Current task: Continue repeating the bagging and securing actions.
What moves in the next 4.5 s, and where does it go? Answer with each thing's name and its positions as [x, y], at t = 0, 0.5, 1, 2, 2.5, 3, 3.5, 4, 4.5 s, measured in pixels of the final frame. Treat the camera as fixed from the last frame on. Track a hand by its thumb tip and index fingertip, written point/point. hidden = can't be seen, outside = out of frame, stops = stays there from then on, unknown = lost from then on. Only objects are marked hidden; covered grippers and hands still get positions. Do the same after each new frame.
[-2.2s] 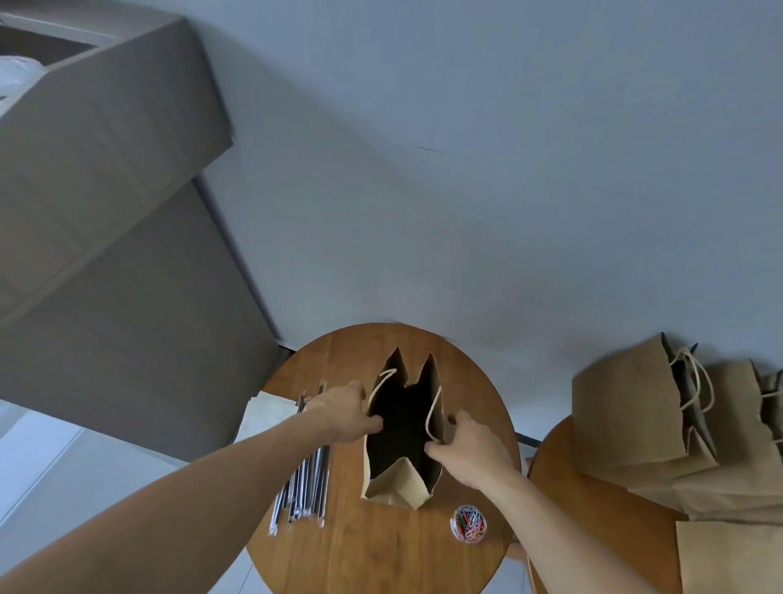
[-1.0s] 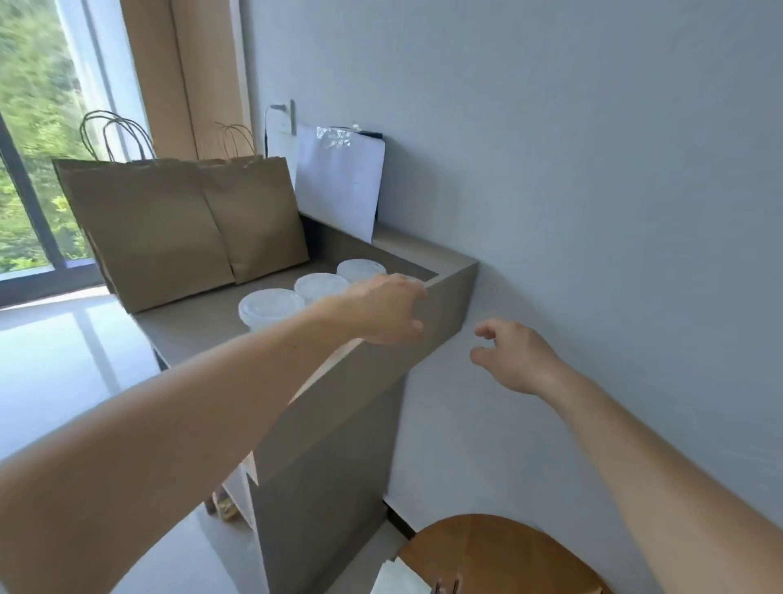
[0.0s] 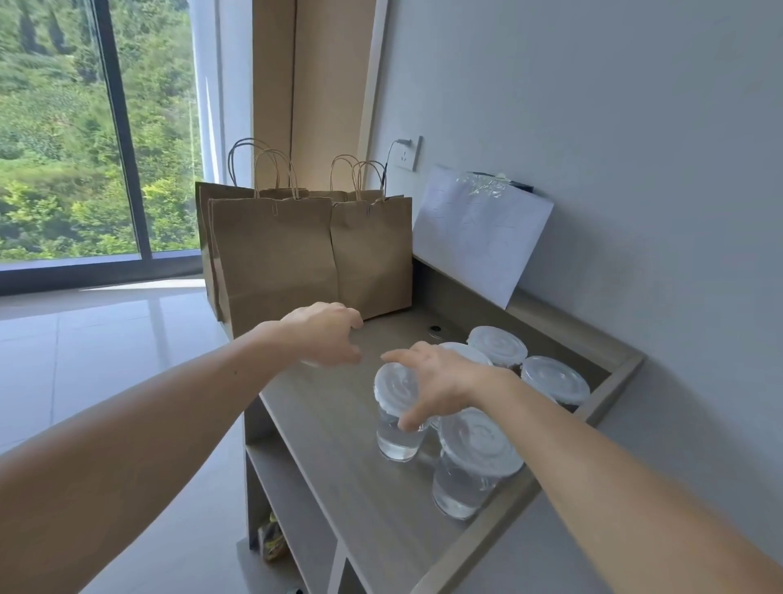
clear lidded plastic cup: [401, 410] [525, 335] outside outside outside outside outside outside hidden
left hand: [359, 349]/[361, 319] [443, 328]/[440, 302] [763, 542]/[751, 486] outside outside outside outside outside outside
right hand: [399, 426]/[382, 354] [528, 342]/[530, 268] outside outside outside outside outside outside outside

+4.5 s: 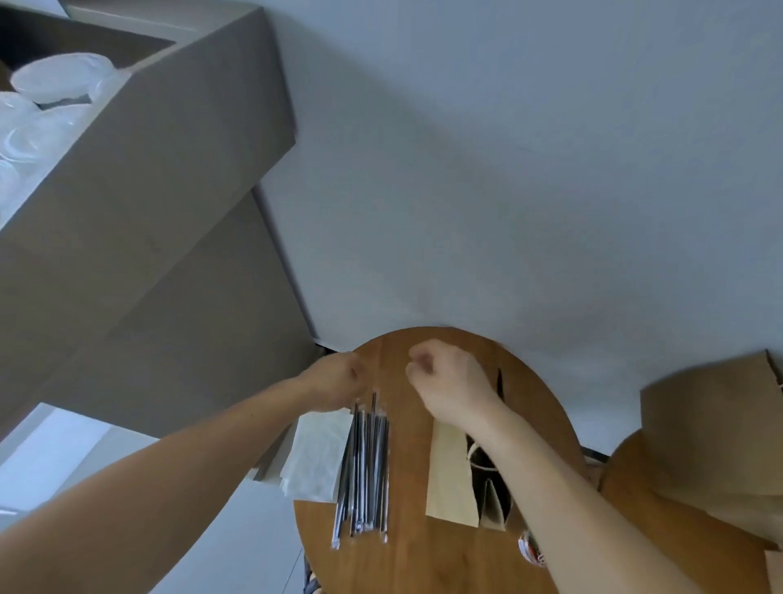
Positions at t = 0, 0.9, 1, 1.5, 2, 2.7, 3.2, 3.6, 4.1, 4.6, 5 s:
white paper napkin: hidden [316, 443] [317, 444] [331, 436] [322, 424] [345, 395] [364, 356] [398, 369] [559, 318] [524, 317] [477, 376]
wrapped black straw: hidden hidden hidden hidden [367, 459] [356, 405] [362, 382] [392, 390] [546, 335] [516, 335] [477, 392]
left hand: [357, 382]/[357, 387] [296, 424]/[299, 428] [297, 422]/[302, 424] [334, 424]/[338, 425] [323, 415]/[323, 415] [338, 389]/[342, 388] [367, 335]/[372, 338] [410, 337]/[418, 340] [450, 350]/[449, 340] [464, 449]/[446, 439] [434, 416]/[429, 446]
right hand: [410, 362]/[407, 349] [340, 453]/[345, 466] [339, 452]/[343, 464] [342, 443]/[351, 446] [361, 472]/[367, 492] [349, 423]/[354, 411] [367, 380]/[387, 365] [394, 373]/[398, 363] [552, 321]/[555, 326] [521, 326]/[520, 332] [474, 387]/[481, 385]

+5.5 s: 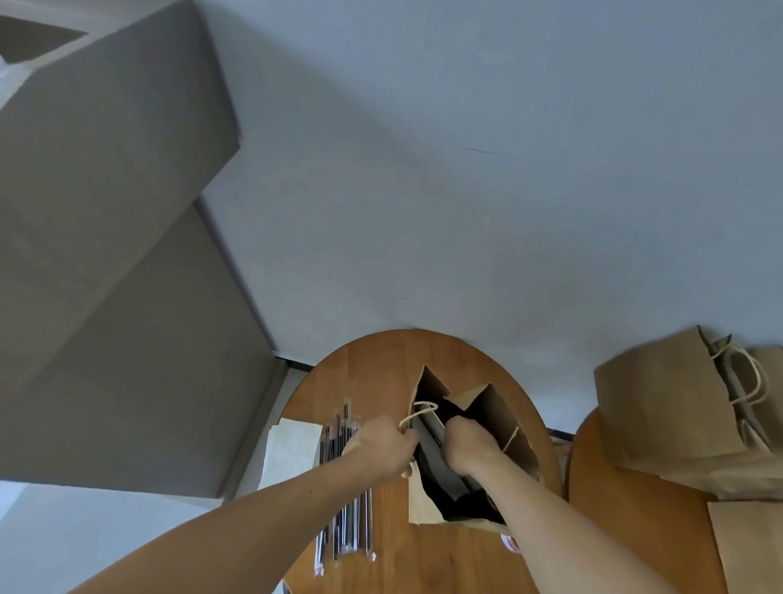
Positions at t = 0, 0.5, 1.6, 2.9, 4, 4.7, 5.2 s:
brown paper bag: [465, 456] [465, 451] [451, 457] [483, 437] [482, 437] [482, 437] [464, 439]
red paper clip: hidden hidden hidden hidden hidden [519, 511] [488, 402]
left hand: [408, 430]/[408, 459] [406, 430]/[406, 458] [482, 498]/[465, 446] [474, 394]/[467, 398] stops
right hand: [448, 440]/[448, 449] [441, 440]/[447, 442] [481, 423]/[466, 442] [525, 399]/[524, 384] [520, 528]/[524, 531] [519, 517]/[515, 508] [494, 415]/[487, 403]

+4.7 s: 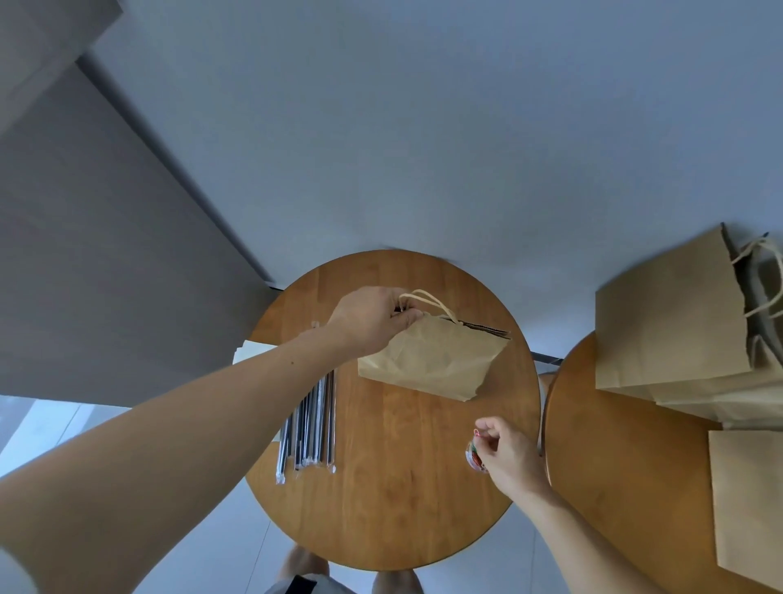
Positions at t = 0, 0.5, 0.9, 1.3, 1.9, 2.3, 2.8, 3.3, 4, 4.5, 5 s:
brown paper bag: [431, 355] [410, 357] [413, 359] [414, 356] [414, 358] [418, 359] [416, 350] [417, 352] [314, 291] hidden hidden
red paper clip: [477, 432] [425, 314] [424, 304] [428, 303] [424, 309] [425, 317] [419, 315] [414, 317] [282, 204] hidden hidden
left hand: [417, 306]/[413, 314] [417, 305]/[414, 313] [415, 302]/[414, 306] [417, 300]/[415, 304] [415, 299]/[411, 306] [415, 300]/[411, 306] [387, 310]/[390, 283] [359, 316]/[364, 316] [177, 244]/[191, 254] unknown
right hand: [477, 438]/[473, 429] [430, 328]/[426, 316] [430, 300]/[433, 299] [434, 295]/[433, 285] [426, 305]/[421, 299] [423, 308]/[427, 308] [464, 316]/[472, 303] [479, 338]/[481, 345] [403, 222]/[410, 236] unknown

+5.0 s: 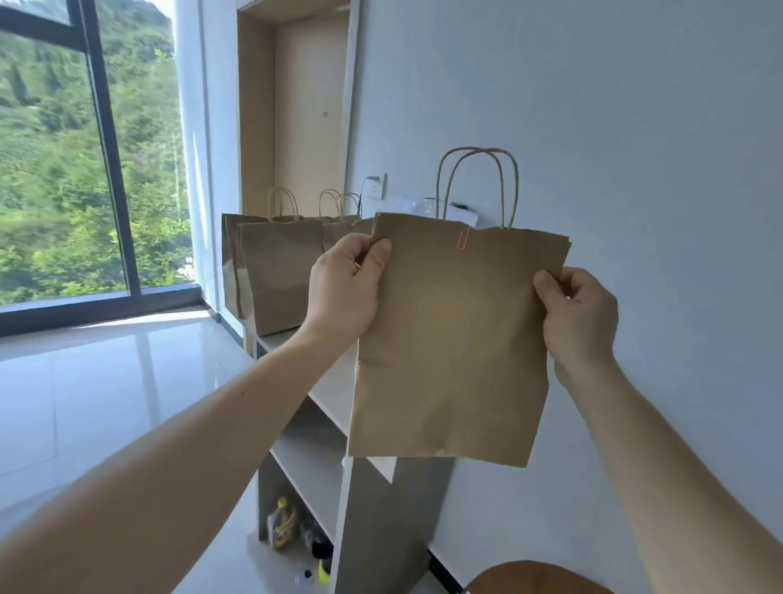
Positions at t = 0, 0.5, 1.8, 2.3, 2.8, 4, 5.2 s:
brown paper bag: [455, 340] [365, 273] [376, 291] [380, 292] [393, 290] stops
red paper clip: [462, 240] [360, 193] [372, 236] [375, 238] hidden hidden hidden
left hand: [382, 240]/[386, 256] [302, 198]/[304, 214] [345, 244]/[342, 255] [348, 248]/[344, 258] [365, 251]/[364, 231] outside/[772, 515] outside
right hand: [541, 271]/[538, 277] [417, 215]/[414, 223] [402, 241]/[397, 245] [400, 245]/[401, 245] [408, 257]/[425, 248] outside unknown

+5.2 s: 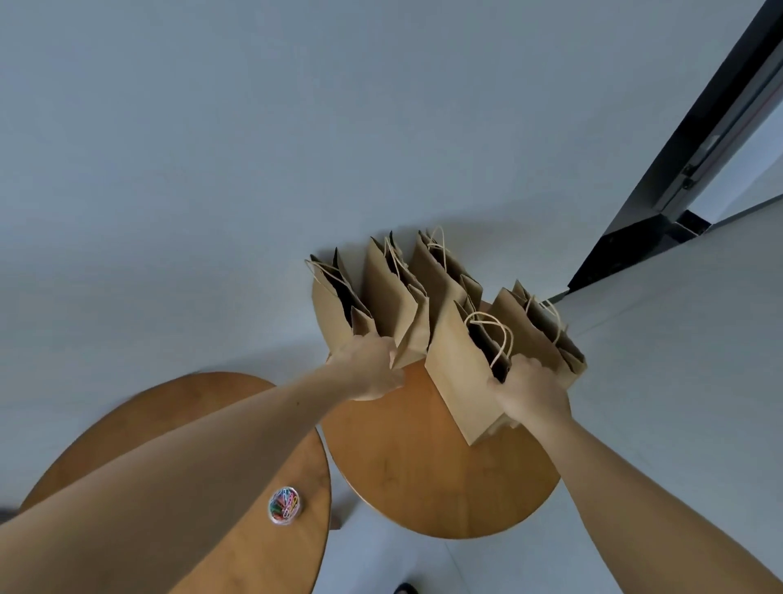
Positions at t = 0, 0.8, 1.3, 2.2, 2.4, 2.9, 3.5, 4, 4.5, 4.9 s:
brown paper bag: [471, 370] [281, 492] outside outside [17, 511] [38, 508] outside outside hidden hidden
left hand: [403, 371]/[396, 353] [268, 403]/[265, 372] [48, 482]/[53, 449] [108, 502]/[89, 488] [93, 504]/[74, 496] [27, 530]/[25, 530] [41, 530]/[25, 481] outside unknown
right hand: [491, 372]/[510, 375] [366, 395]/[369, 408] [137, 444]/[145, 452] [119, 490]/[120, 484] [141, 464]/[154, 462] [183, 448]/[197, 433] [127, 496]/[137, 435] outside outside unknown

